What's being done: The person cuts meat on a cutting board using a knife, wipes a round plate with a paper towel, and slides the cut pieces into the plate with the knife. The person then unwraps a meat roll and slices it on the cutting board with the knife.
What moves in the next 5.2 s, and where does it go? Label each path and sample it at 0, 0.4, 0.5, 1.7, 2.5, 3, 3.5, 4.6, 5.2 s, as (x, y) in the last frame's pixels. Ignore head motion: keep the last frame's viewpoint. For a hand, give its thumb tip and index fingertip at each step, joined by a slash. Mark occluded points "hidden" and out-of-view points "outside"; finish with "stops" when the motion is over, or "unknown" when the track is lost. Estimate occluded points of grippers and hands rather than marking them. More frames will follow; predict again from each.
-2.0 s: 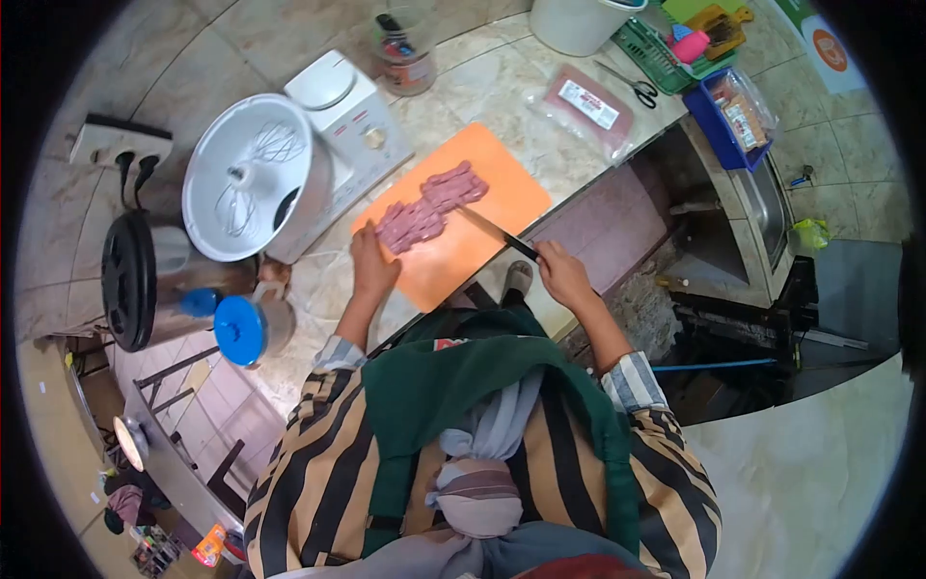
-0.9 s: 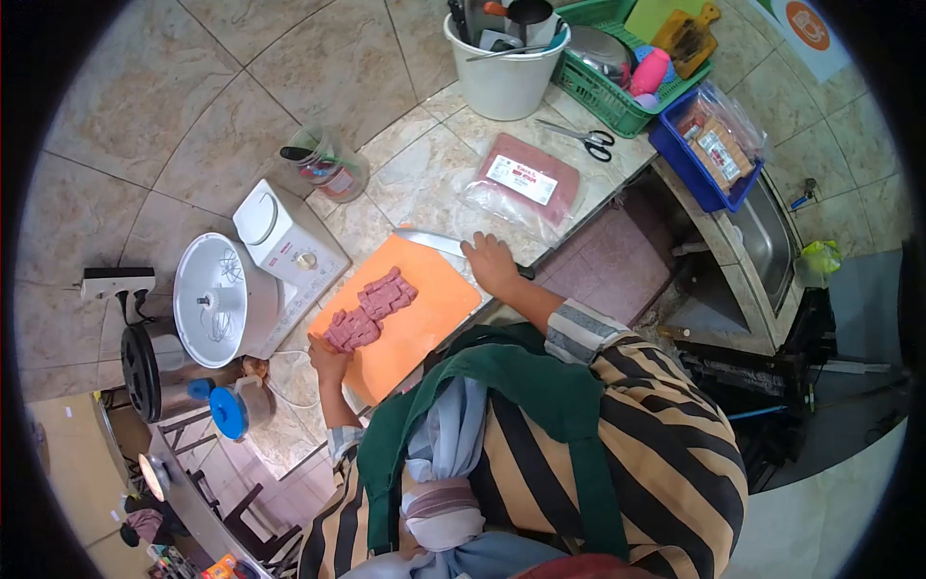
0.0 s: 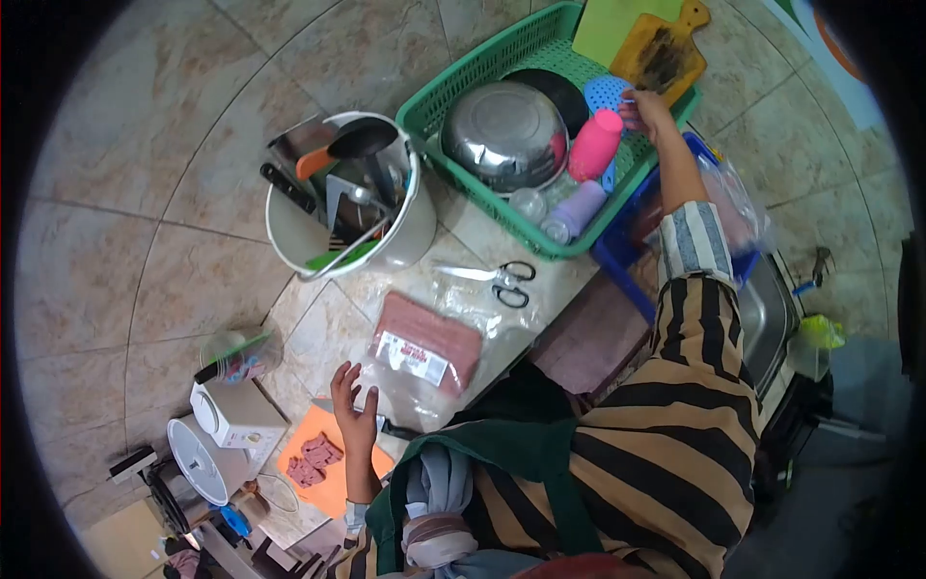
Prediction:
round red plate with black underside: (550, 98) (550, 98) (550, 98) (537, 108) (535, 98) (586, 22) (484, 195) (299, 495) (302, 515)
left hand: (374, 390)/(359, 366) (390, 358)/(375, 333) (394, 355)/(379, 329) (466, 295)/(466, 272) (523, 231)/(530, 209) (504, 270)/(508, 245) (439, 376)/(439, 357) (302, 525)/(293, 507) (311, 542)/(304, 529)
right hand: (623, 87)/(621, 94) (589, 91)/(593, 109) (588, 90)/(592, 108) (538, 80)/(553, 94) (549, 73)/(542, 81) (607, 10)/(612, 10) (578, 294)/(571, 290) (356, 498)/(335, 492) (406, 390)/(388, 383)

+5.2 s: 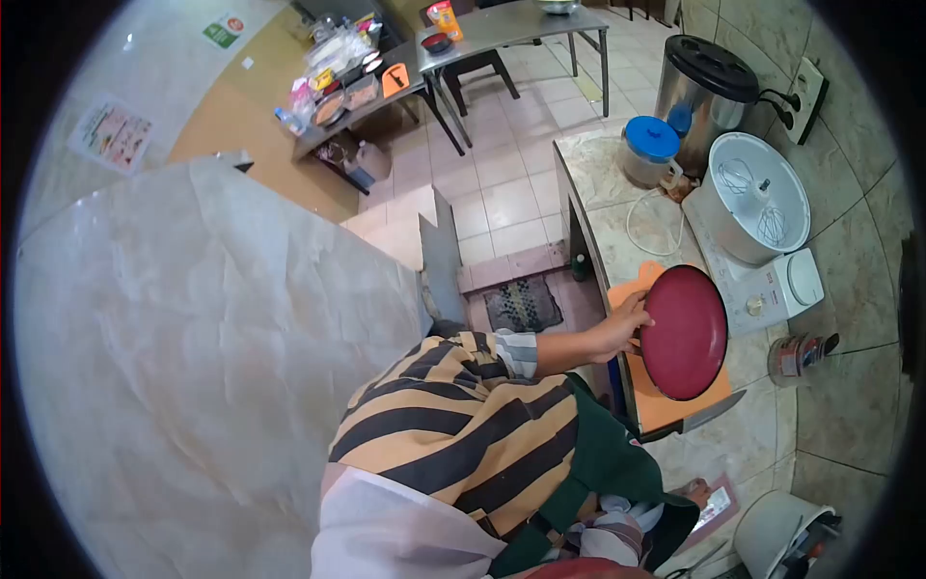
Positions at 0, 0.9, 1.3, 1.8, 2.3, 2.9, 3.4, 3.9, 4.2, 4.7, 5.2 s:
round red plate with black underside: (683, 331) (500, 178) (389, 146) (352, 161) (341, 150) (320, 147) (302, 167) (303, 161) (302, 157) (298, 134) (320, 123)
white paper towel: hidden hidden hidden hidden (297, 78) (297, 78) (293, 79) (292, 55) (289, 81) (272, 109) (332, 119)
left hand: (652, 319)/(652, 293) (449, 187)/(464, 186) (362, 165)/(366, 166) (338, 175)/(338, 181) (335, 160)/(335, 166) (315, 154)/(316, 159) (298, 160)/(301, 169) (296, 154)/(300, 163) (294, 151)/(298, 161) (291, 138)/(296, 144) (330, 111)/(331, 131)
right hand: (687, 492)/(701, 480) (628, 263)/(630, 253) (535, 143)/(531, 135) (490, 61)/(487, 59) (389, 46)/(385, 44) (343, 62)/(337, 59) (297, 81)/(298, 79) (291, 63)/(293, 55) (292, 81)/(294, 79) (273, 105)/(268, 109) (347, 107)/(347, 112)

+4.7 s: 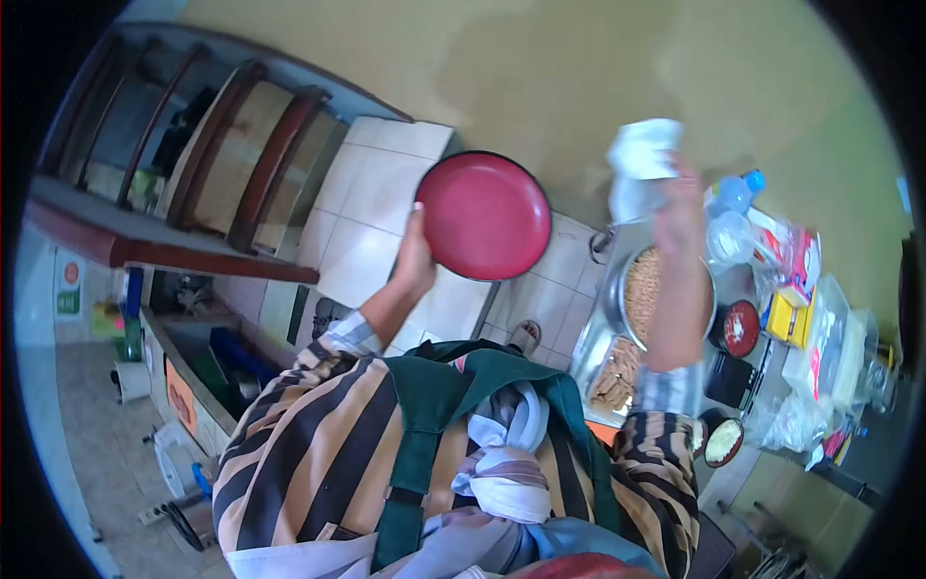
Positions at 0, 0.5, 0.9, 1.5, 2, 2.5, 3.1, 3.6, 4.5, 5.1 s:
round red plate with black underside: (483, 216) (259, 311) (252, 371) (243, 395) (243, 403) (230, 397) (202, 400) (225, 379) (226, 382) (217, 391)
white paper towel: (644, 162) (275, 332) (210, 372) (206, 417) (213, 405) (216, 358) (238, 369) (196, 379) (203, 356) (230, 347)
left hand: (417, 206)/(439, 205) (221, 343)/(232, 323) (229, 395)/(236, 376) (239, 417)/(233, 406) (240, 424)/(235, 414) (235, 422)/(227, 413) (215, 432)/(204, 428) (204, 413)/(192, 412) (201, 391)/(209, 395) (209, 419)/(220, 419)
right hand: (655, 172)/(661, 148) (291, 363)/(285, 355) (228, 393)/(222, 392) (223, 421)/(220, 426) (216, 401)/(212, 405) (216, 356)/(209, 357) (232, 363)/(229, 363) (194, 368)/(194, 373) (208, 352)/(207, 354) (226, 346)/(232, 344)

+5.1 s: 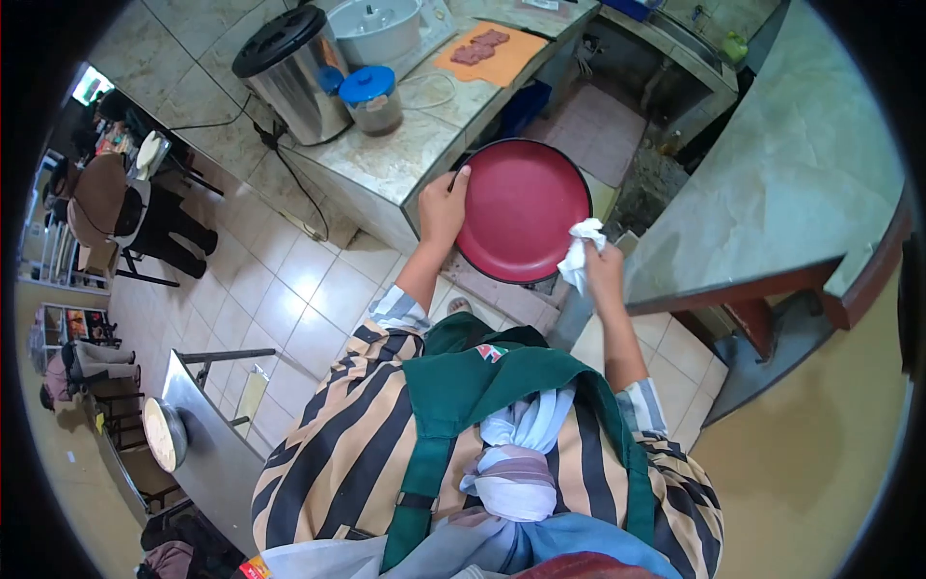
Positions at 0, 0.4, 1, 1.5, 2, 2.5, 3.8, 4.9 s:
black-handled kitchen knife: (527, 30) (527, 30) (527, 30) (527, 30) (527, 30) (527, 30) (510, 21) (517, 9)
orange cutting board: (491, 52) (491, 52) (491, 52) (491, 52) (491, 52) (491, 52) (493, 50) (505, 67)
round red plate with black underside: (519, 210) (527, 176) (493, 137) (486, 92) (480, 91) (445, 107) (434, 105) (434, 105)
white paper towel: (582, 250) (500, 123) (452, 122) (473, 78) (447, 78) (424, 69) stops
left hand: (467, 171)/(461, 187) (473, 137)/(478, 142) (436, 117)/(446, 124) (442, 88)/(449, 94) (447, 98)/(456, 101) (425, 129)/(429, 132) (511, 53)/(504, 55) (528, 67)/(519, 70)
right hand: (584, 239)/(581, 245) (495, 138)/(495, 125) (461, 127)/(449, 123) (487, 81)/(480, 81) (458, 73)/(452, 73) (435, 64)/(423, 66) (530, 27)/(523, 23) (540, 11)/(535, 12)

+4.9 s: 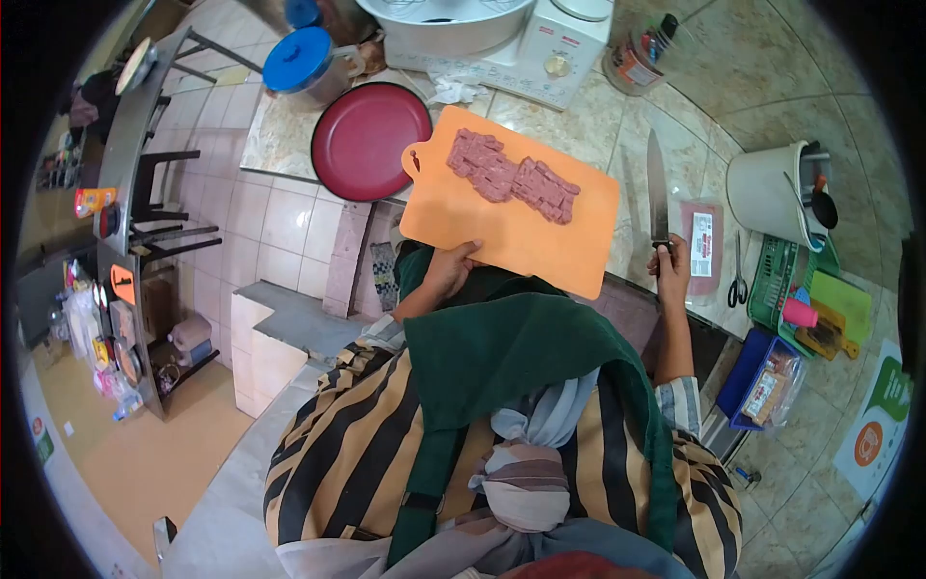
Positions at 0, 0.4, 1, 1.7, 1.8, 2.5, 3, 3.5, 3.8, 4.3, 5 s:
black-handled kitchen knife: (658, 203) (585, 166) (447, 198) (431, 151) (428, 144) (419, 171) (418, 210) (411, 163) (416, 162) (426, 172) (454, 118)
orange cutting board: (511, 201) (451, 204) (377, 207) (374, 208) (376, 210) (395, 219) (419, 210) (408, 235) (392, 235) (378, 216) (389, 226)
cut pink meat pieces: (512, 175) (439, 181) (357, 188) (345, 181) (347, 178) (351, 179) (371, 165) (375, 143) stops
left hand: (478, 240)/(478, 226) (413, 260)/(408, 242) (356, 264)/(349, 249) (353, 266)/(347, 252) (356, 270)/(348, 254) (370, 277)/(362, 260) (393, 266)/(386, 247) (381, 286)/(377, 266) (367, 293)/(360, 275) (359, 275)/(353, 257) (360, 293)/(354, 273)
right hand: (662, 246)/(663, 235) (625, 209)/(626, 200) (479, 197)/(475, 189) (463, 150)/(456, 145) (457, 141)/(453, 136) (452, 174)/(452, 166) (447, 215)/(448, 210) (431, 160)/(437, 158) (441, 162)/(442, 159) (452, 165)/(451, 162) (485, 134)/(489, 128)

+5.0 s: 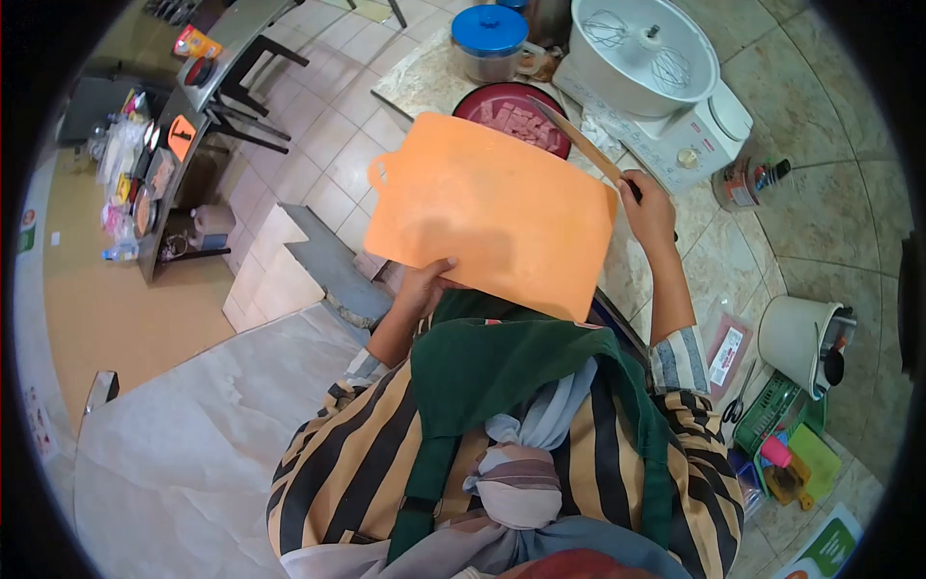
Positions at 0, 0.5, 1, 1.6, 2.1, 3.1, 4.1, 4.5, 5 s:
black-handled kitchen knife: (596, 156) (694, 258) (682, 275) stops
orange cutting board: (492, 216) (628, 265) (636, 256) stops
stack of pink meat slices: hidden hidden hidden hidden hidden (701, 395) (735, 458) (738, 341) (655, 270)
left hand: (451, 258)/(449, 238) (611, 279)/(617, 268) (609, 276)/(598, 298) (641, 266)/(636, 277) (677, 339)/(670, 338) (664, 340)/(658, 338) (688, 367)/(699, 350) (702, 327)/(716, 308) (629, 248)/(636, 243)
right hand: (621, 183)/(625, 181) (698, 301)/(711, 294) (680, 315)/(692, 306) (690, 405)/(692, 401) (697, 389)/(699, 395) (702, 388)/(700, 394) (743, 456)/(745, 459) (756, 369)/(764, 368) (672, 295)/(679, 285)

